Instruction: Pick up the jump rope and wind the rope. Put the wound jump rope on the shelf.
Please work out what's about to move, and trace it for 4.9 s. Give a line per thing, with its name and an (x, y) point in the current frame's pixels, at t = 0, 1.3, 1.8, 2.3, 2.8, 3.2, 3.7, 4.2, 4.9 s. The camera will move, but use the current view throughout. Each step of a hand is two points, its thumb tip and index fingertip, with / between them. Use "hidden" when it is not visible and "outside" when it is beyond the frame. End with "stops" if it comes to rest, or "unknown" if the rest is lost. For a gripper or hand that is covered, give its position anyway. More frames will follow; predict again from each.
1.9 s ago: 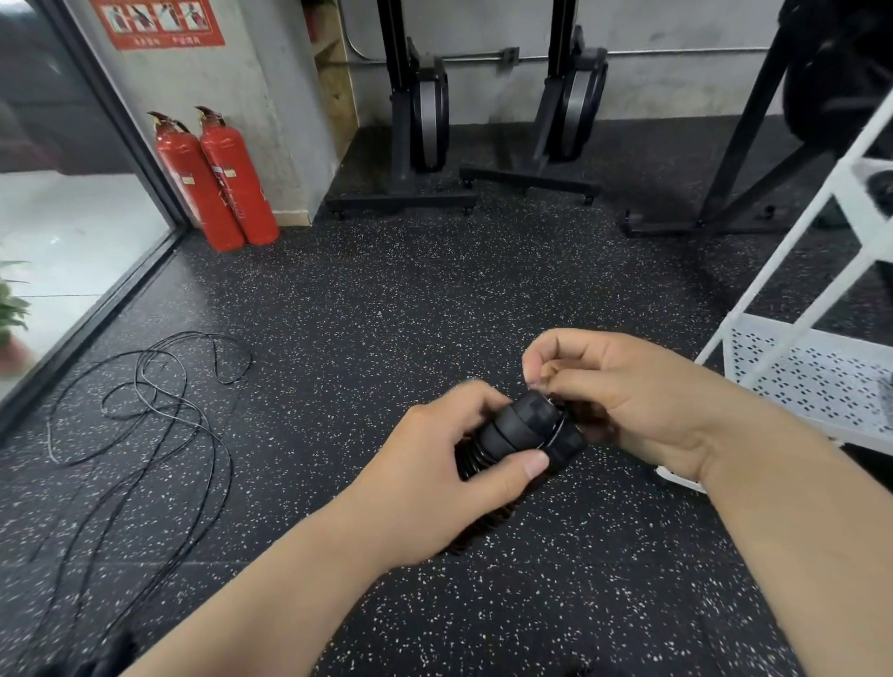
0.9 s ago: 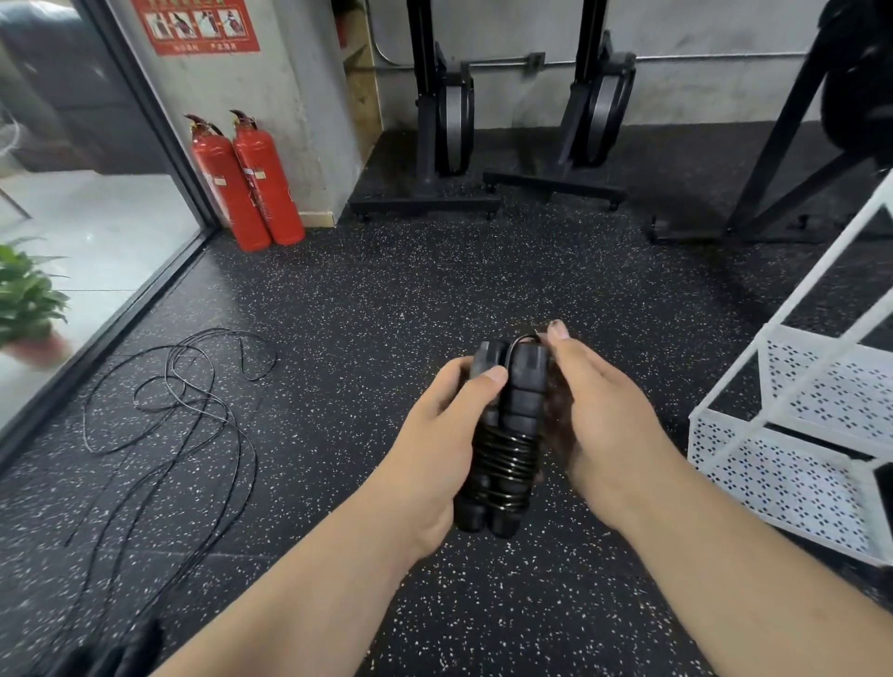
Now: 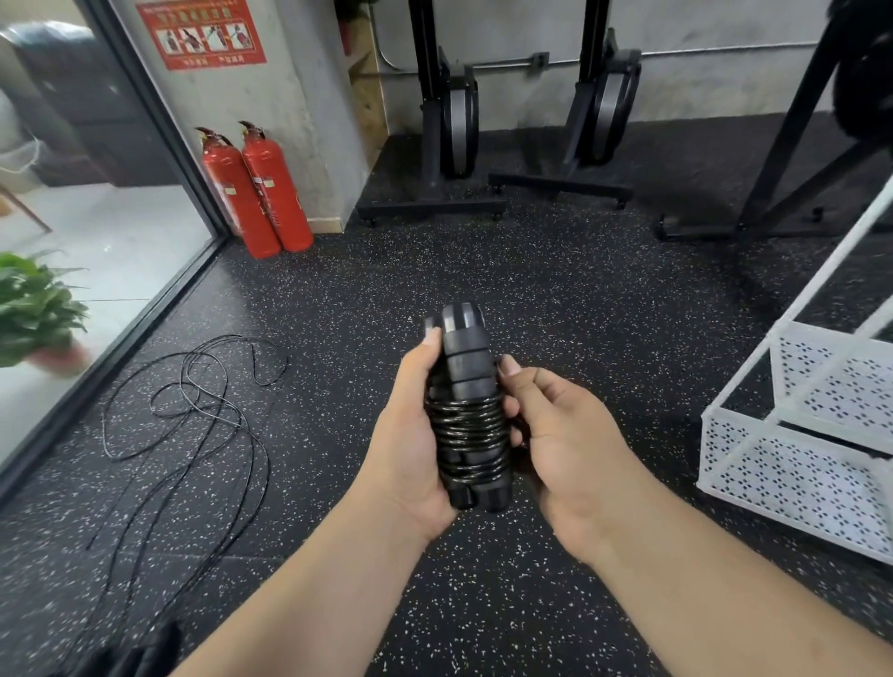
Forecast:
black jump rope with foam handles: (467, 412) (603, 454) outside outside outside outside outside outside outside
left hand: (448, 329)/(506, 367) (565, 353)/(584, 372) (751, 336)/(761, 348) outside outside outside outside (888, 481)/(892, 411) outside
right hand: (501, 356)/(502, 394) (616, 351)/(561, 387) (793, 361)/(750, 372) outside outside outside outside outside outside

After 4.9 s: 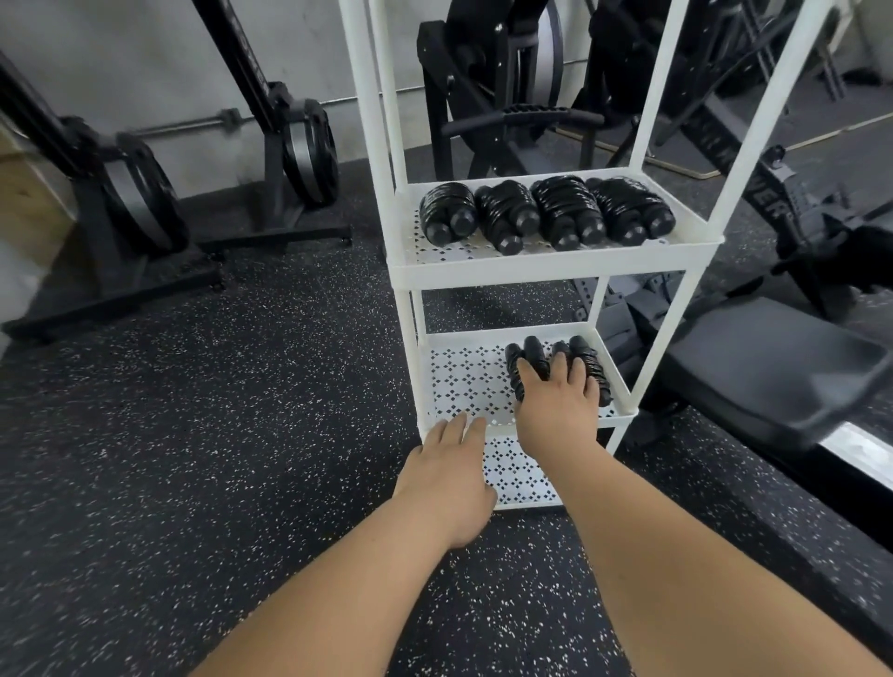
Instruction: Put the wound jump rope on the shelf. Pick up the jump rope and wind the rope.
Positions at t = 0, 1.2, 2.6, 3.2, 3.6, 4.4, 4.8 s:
left hand: (485, 479)/(479, 406) outside outside outside outside outside unknown
right hand: (525, 406)/(526, 353) outside outside outside outside outside unknown

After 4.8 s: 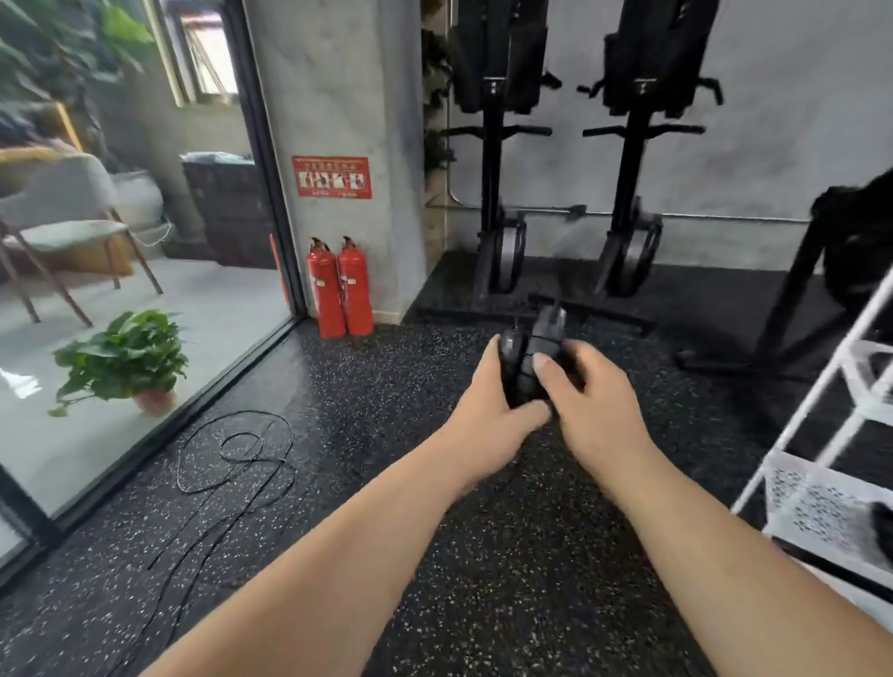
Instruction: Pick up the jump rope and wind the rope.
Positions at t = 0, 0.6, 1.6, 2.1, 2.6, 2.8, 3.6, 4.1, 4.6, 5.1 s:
black jump rope with foam handles: (532, 363) (578, 502) (577, 488) (578, 531) (578, 516) (568, 494) (545, 506) (469, 444) (539, 506) (506, 468)
left hand: (546, 408)/(537, 337) (569, 480)/(581, 460) (597, 515)/(589, 459) (565, 554)/(576, 441) (554, 522)/(559, 481) (552, 495)/(551, 472) (589, 488)/(585, 462) (502, 423)/(498, 406) (581, 483)/(582, 466) (547, 454)/(545, 425)
right hand: (540, 356)/(537, 347) (597, 483)/(585, 473) (590, 477)/(592, 451) (599, 538)/(576, 486) (570, 540)/(564, 480) (578, 512)/(569, 476) (580, 499)/(564, 502) (590, 455)/(592, 481) (568, 478)/(566, 495) (585, 461)/(589, 483)

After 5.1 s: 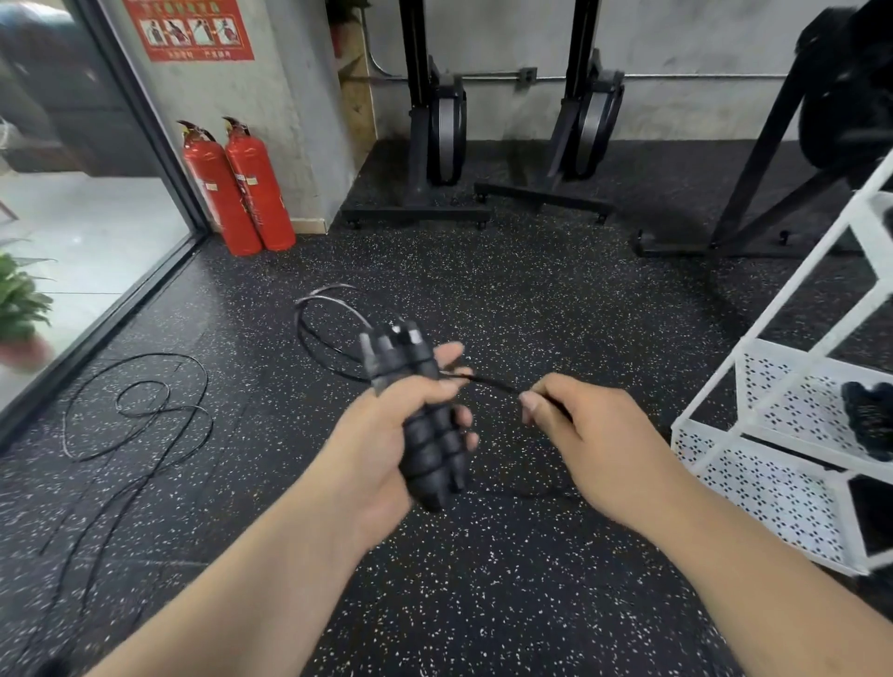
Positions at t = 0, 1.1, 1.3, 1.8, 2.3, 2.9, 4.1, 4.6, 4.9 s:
black jump rope with foam handles: (419, 419) (468, 459) (409, 415) (478, 471) (407, 419) (420, 422) (482, 477) (403, 440) (445, 440)
left hand: (468, 402)/(468, 355) (512, 449)/(529, 406) (447, 396)/(463, 364) (517, 455)/(532, 404) (445, 402)/(447, 362) (455, 407)/(467, 367) (527, 461)/(537, 415) (443, 432)/(449, 402) (434, 452)/(431, 421)
right hand: (527, 399)/(533, 427) (512, 423)/(505, 433) (522, 411)/(524, 438) (516, 418)/(516, 439) (538, 397)/(531, 422) (527, 411)/(525, 428) (515, 423)/(513, 430) (553, 390)/(550, 398) (526, 428)/(524, 388)

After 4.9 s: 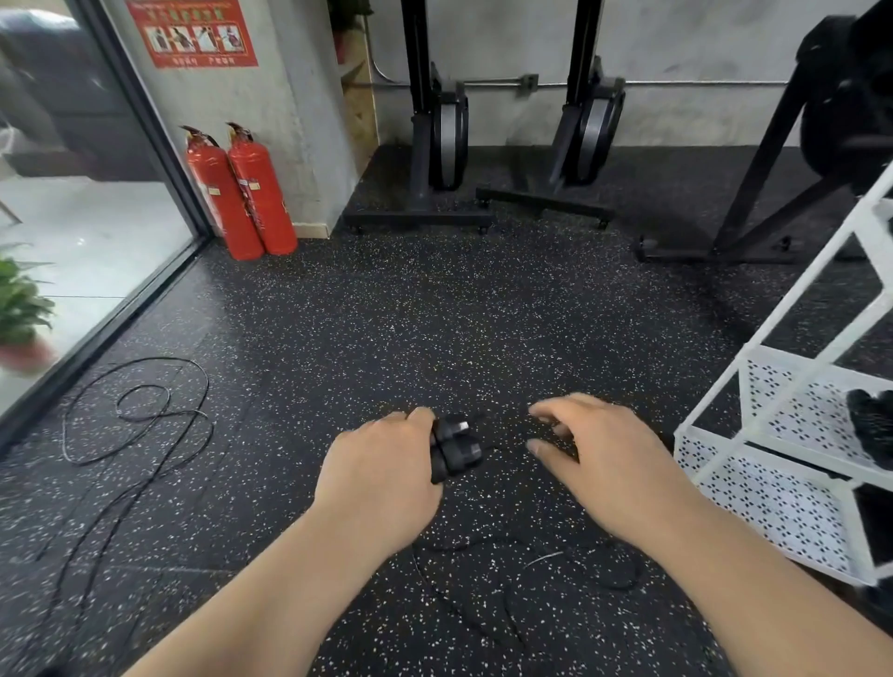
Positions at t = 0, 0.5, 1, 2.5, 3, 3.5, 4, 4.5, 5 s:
black jump rope with foam handles: (446, 448) (453, 416) (463, 464) (458, 409) (499, 436) (496, 460) (484, 458) (424, 419) (473, 477)
left hand: (435, 461)/(433, 429) (470, 441)/(463, 418) (497, 390)/(496, 415) (427, 355)/(474, 394) (494, 470)/(480, 376) (482, 475)/(476, 420) (466, 465)/(462, 431) (416, 434)/(397, 410) (455, 491)/(448, 450)
right hand: (528, 436)/(526, 395) (527, 407)/(522, 425) (527, 390)/(508, 393) (475, 423)/(476, 403) (510, 415)/(511, 443) (496, 420)/(497, 467) (507, 419)/(513, 465) (489, 464)/(484, 472) (485, 460)/(494, 456)

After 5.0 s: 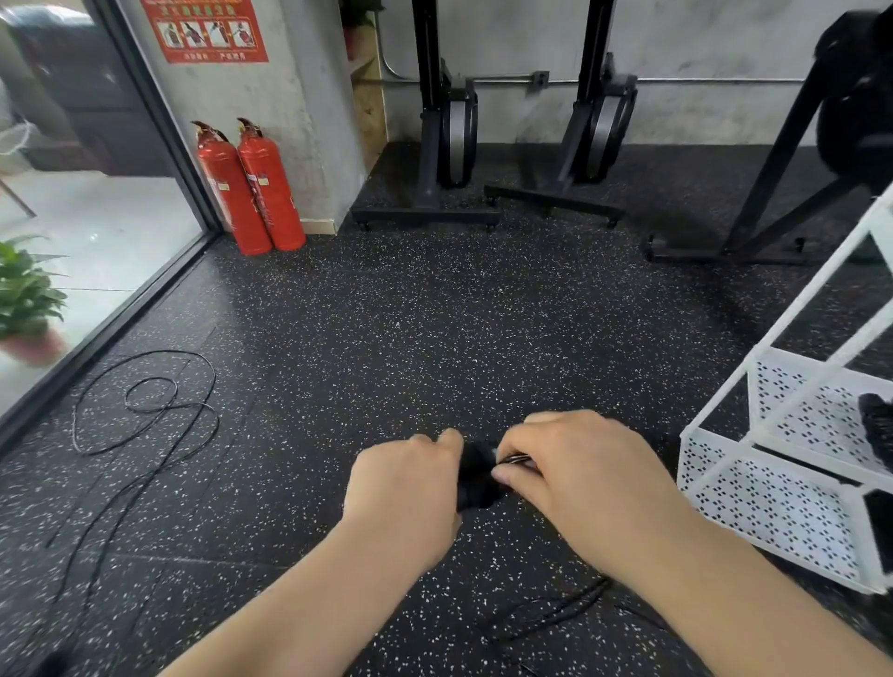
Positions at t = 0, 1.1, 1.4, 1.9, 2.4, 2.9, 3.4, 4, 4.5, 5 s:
black jump rope with foam handles: (474, 475) (500, 432) (429, 425) (486, 498) (533, 532) (546, 489) (451, 401) (464, 465) (538, 511) (518, 415)
left hand: (457, 487)/(450, 447) (512, 464)/(483, 426) (432, 446)/(401, 420) (460, 514)/(451, 471) (536, 559)/(518, 493) (528, 540)/(540, 457) (476, 440)/(452, 405) (448, 491)/(453, 453) (511, 534)/(527, 474) (533, 481)/(497, 392)
right hand: (486, 457)/(496, 454) (507, 423)/(499, 440) (466, 479)/(465, 514) (486, 483)/(500, 474) (530, 487)/(551, 472) (543, 405)/(574, 450) (496, 442)/(506, 484) (500, 454)/(503, 457) (544, 433)/(544, 436) (553, 414)/(552, 458)

